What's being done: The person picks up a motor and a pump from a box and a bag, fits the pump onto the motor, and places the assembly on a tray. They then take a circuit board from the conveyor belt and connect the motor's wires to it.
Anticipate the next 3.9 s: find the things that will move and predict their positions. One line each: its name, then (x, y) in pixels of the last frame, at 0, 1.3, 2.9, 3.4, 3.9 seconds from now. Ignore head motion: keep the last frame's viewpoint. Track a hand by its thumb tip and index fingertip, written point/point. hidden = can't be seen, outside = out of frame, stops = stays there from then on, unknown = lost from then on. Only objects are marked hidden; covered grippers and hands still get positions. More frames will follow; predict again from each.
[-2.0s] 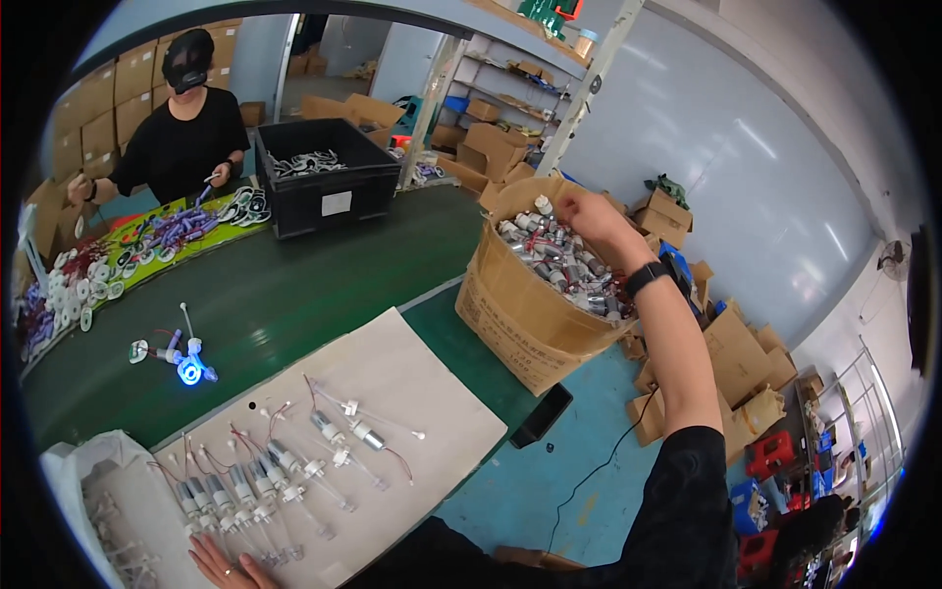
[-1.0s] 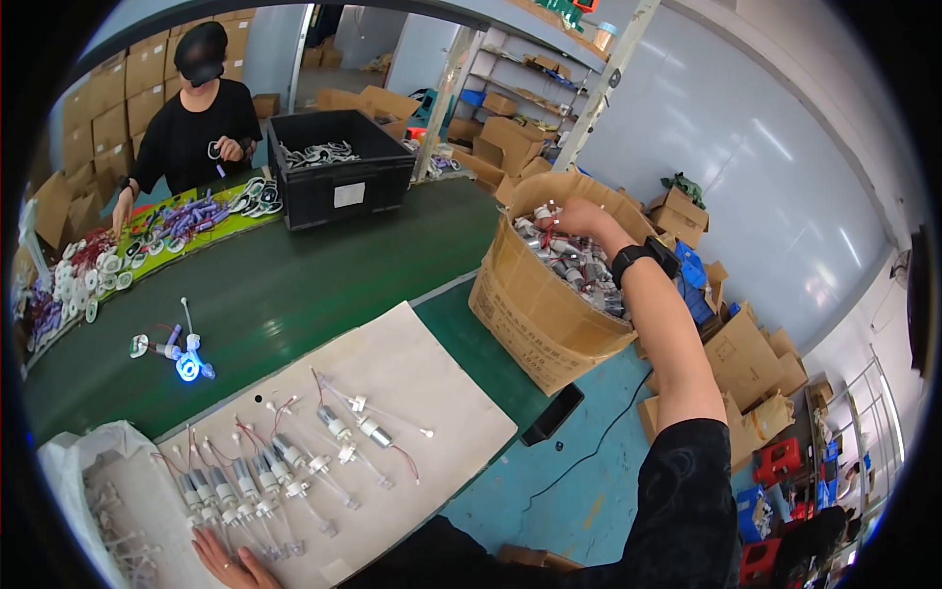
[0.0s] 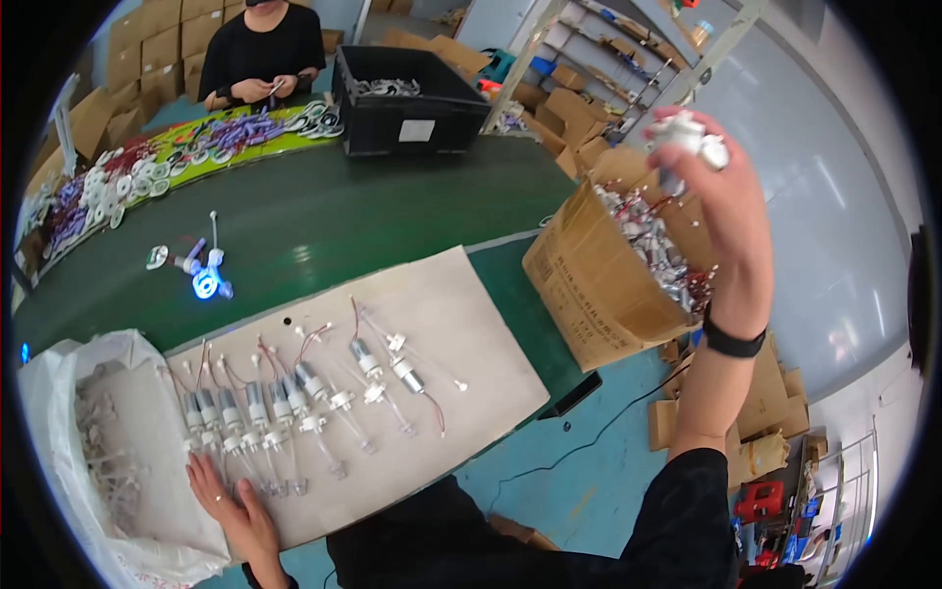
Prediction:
silver and white motor with red wires: (684, 140) (500, 216) (490, 194) (483, 187) (468, 181)
silver and white motor with red wires: (709, 150) (485, 292) stops
silver and white motor with red wires: (673, 169) (497, 290) stops
white woven sack with red print: (110, 449) (110, 449) (110, 449) (98, 446) (78, 470)
left hand: (238, 486)/(203, 460) (230, 497)/(195, 472) (106, 459)/(62, 436) (87, 442)/(70, 438) unknown
right hand: (656, 151)/(646, 125) (484, 217)/(497, 222) (500, 178)/(480, 164) (479, 182)/(464, 166) (469, 180)/(453, 168)

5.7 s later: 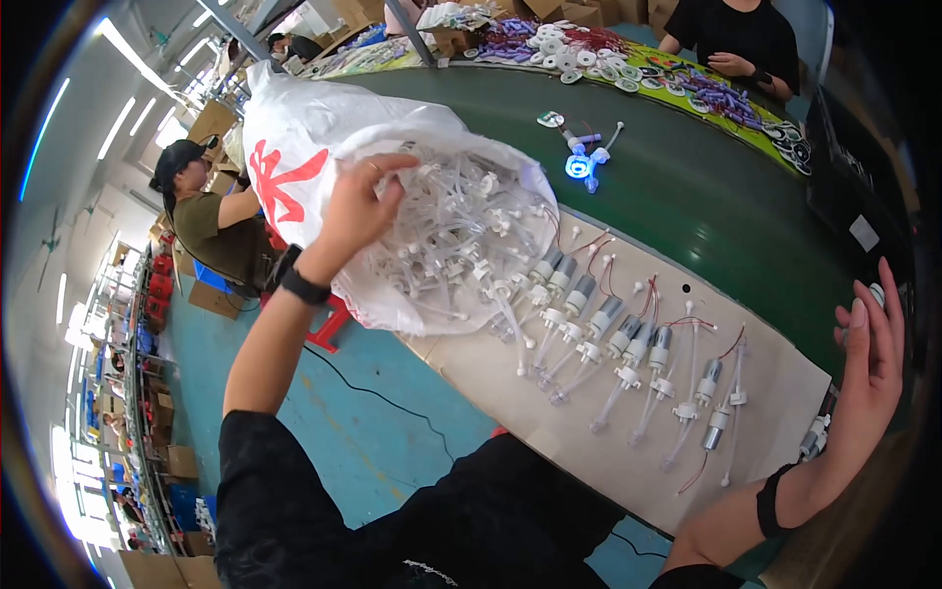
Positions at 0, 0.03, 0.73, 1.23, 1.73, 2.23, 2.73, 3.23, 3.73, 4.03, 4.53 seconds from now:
silver and white motor with red wires: (874, 299) (875, 300) (881, 309) (876, 307) (874, 308) (888, 285) (845, 270) (805, 252) (796, 243) (788, 241) (787, 245)
white pump with clear tubes: hidden hidden (498, 293) (498, 293) (487, 298) (587, 158) (736, 233) (735, 245) (733, 262) (734, 264) (740, 266)
left hand: (400, 188)/(417, 169) (411, 198)/(432, 179) (456, 247)/(468, 240) (479, 290)/(507, 273) (472, 309)/(495, 293) (576, 146)/(599, 139) (740, 258)/(749, 220) (739, 245)/(756, 213) (744, 250)/(747, 238) (748, 251)/(749, 238) (750, 254)/(754, 242)
right hand: (866, 317)/(862, 288) (867, 318)/(863, 289) (874, 327)/(871, 294) (868, 319)/(863, 293) (865, 315)/(861, 293) (898, 317)/(890, 254) (859, 279)/(845, 251) (817, 252)/(801, 243) (798, 253)/(793, 231) (792, 256)/(788, 232) (781, 260)/(789, 235)

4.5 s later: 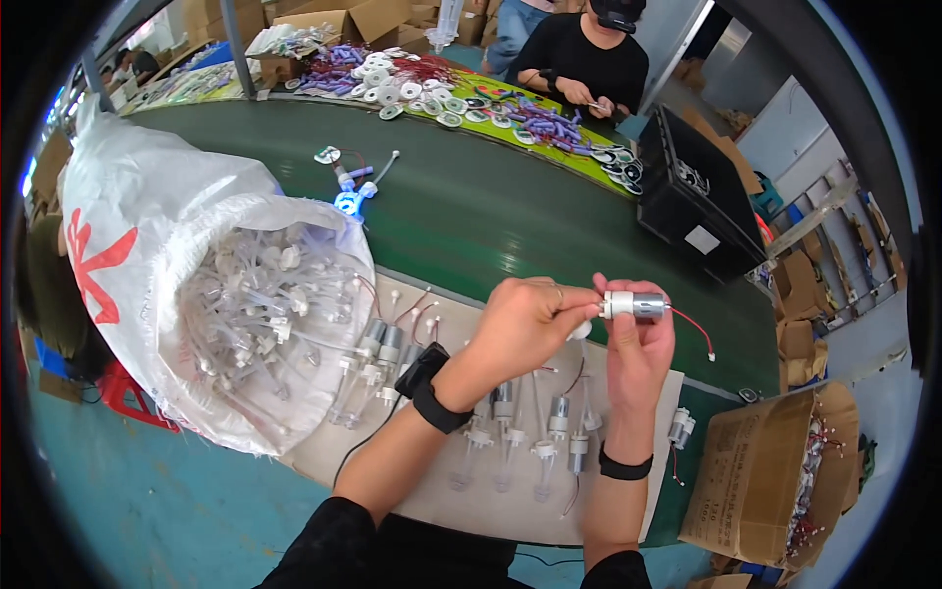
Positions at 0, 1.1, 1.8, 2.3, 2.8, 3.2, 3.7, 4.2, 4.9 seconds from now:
silver and white motor with red wires: (633, 305) (710, 334) (616, 428) (613, 446) stops
silver and white motor with red wires: (677, 426) (677, 426) (677, 426) (680, 418) (704, 405) (773, 378) (786, 381) (789, 359) (640, 307)
white pump with clear tubes: (580, 325) (639, 352) (624, 423) (613, 462) (613, 462) (613, 462) (613, 462) (613, 462) hidden
white pump with clear tubes: hidden hidden hidden hidden hidden hidden hidden (349, 277) (574, 278)
left hand: (589, 308)/(592, 294) (563, 282)/(559, 244) (532, 260)/(533, 238) (514, 249)/(511, 225) (486, 227)/(489, 202) (206, 281)/(195, 242) (284, 340)/(290, 312) (345, 286)/(363, 245) (588, 303)/(586, 262)
right hand: (625, 314)/(631, 284) (713, 329)/(705, 301) (608, 434)/(621, 414) (671, 424)/(688, 422) (708, 406)/(700, 393) (784, 391)/(796, 350) (800, 395)/(800, 364) (794, 376)/(797, 342) (645, 310)/(635, 287)

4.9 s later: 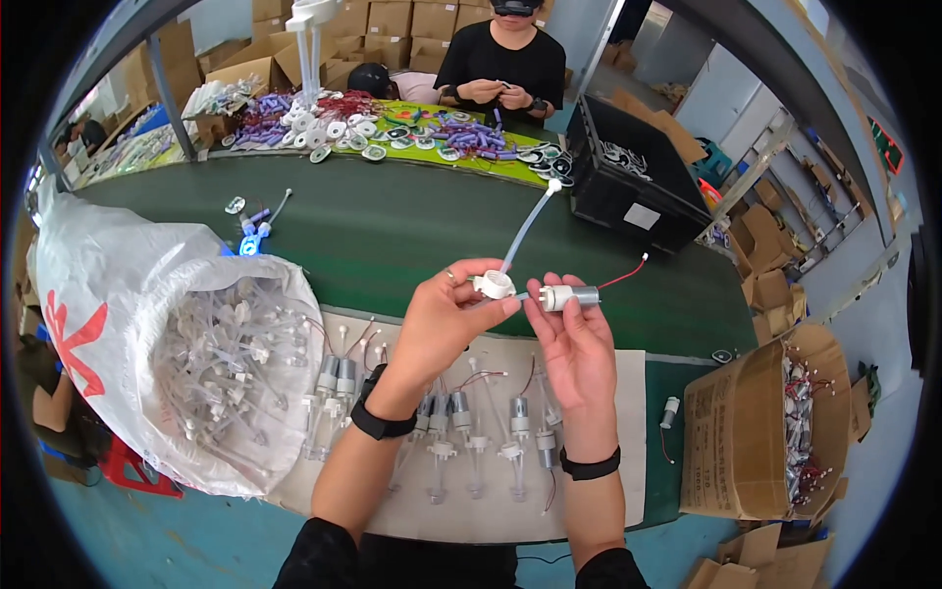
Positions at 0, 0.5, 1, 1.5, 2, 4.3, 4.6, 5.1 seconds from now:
silver and white motor with red wires: (568, 297) (559, 300) (557, 304) (557, 308) (495, 361) hidden hidden (433, 406)
white pump with clear tubes: (495, 284) (496, 294) (496, 293) (496, 301) (482, 405) hidden hidden (436, 433)
left hand: (512, 305)/(505, 266) (516, 310)/(514, 279) (517, 308)/(516, 279) (518, 315)/(520, 283) (497, 398)/(500, 367) (414, 481)/(365, 451) (410, 485)/(362, 453) (389, 489)/(347, 460)
right hand: (574, 299)/(561, 279) (564, 304)/(556, 285) (556, 310)/(555, 287) (551, 314)/(552, 290) (510, 362)/(498, 358) unknown

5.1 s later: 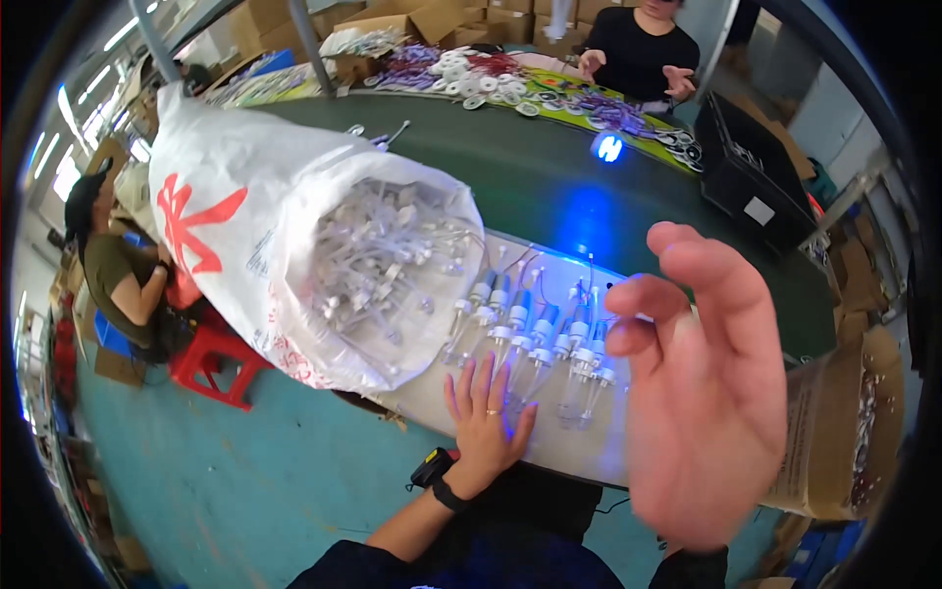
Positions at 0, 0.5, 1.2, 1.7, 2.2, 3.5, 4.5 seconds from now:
left hand: (529, 406)/(504, 366) (500, 454)/(492, 392) (534, 396)/(510, 356) (520, 405)/(502, 363) (525, 408)/(507, 364) (544, 397)/(535, 356) (548, 407)/(522, 369)
right hand: (701, 314)/(675, 234) (661, 513)/(620, 504) (651, 557)/(663, 530) (640, 572)/(652, 541) (567, 464)/(553, 433) (506, 496)/(503, 478) (287, 583)/(258, 557)

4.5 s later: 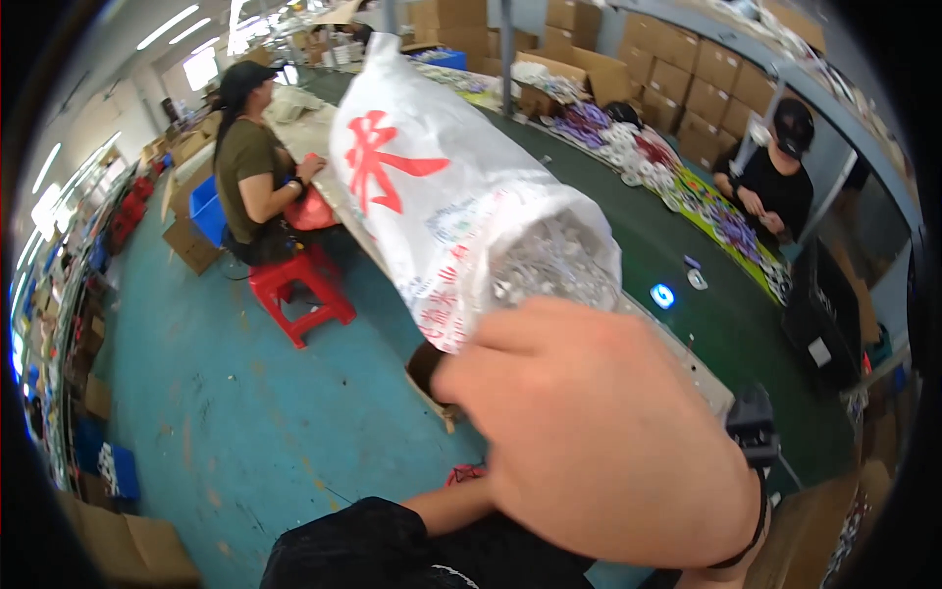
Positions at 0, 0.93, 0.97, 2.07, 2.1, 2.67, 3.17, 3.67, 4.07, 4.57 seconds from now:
silver and white motor with red wires: (814, 470) (814, 470) (814, 470) (814, 470) (809, 452) (861, 374) (859, 384) (855, 376) (853, 391) (860, 376)
white woven sack with red print: (471, 206) (471, 206) (471, 206) (471, 206) (471, 206) (471, 206) (471, 206) (480, 212) (483, 207) (520, 204)
left hand: (613, 433)/(607, 393) (621, 426)/(613, 386) (623, 426)/(615, 386) (593, 423)/(604, 387) (591, 423)/(603, 387) (631, 293)/(632, 268) (560, 247)/(561, 234) (522, 197)/(537, 187) (536, 210)/(549, 198) (589, 217)/(588, 197)
right hand: (492, 450)/(492, 412) (421, 548)/(437, 538) (431, 559)/(444, 548) (764, 508)/(771, 507) (763, 505)/(769, 506) (840, 432)/(849, 421) (851, 441)/(856, 429) (841, 435)/(846, 413) (829, 429)/(839, 406) (828, 415)/(839, 393)

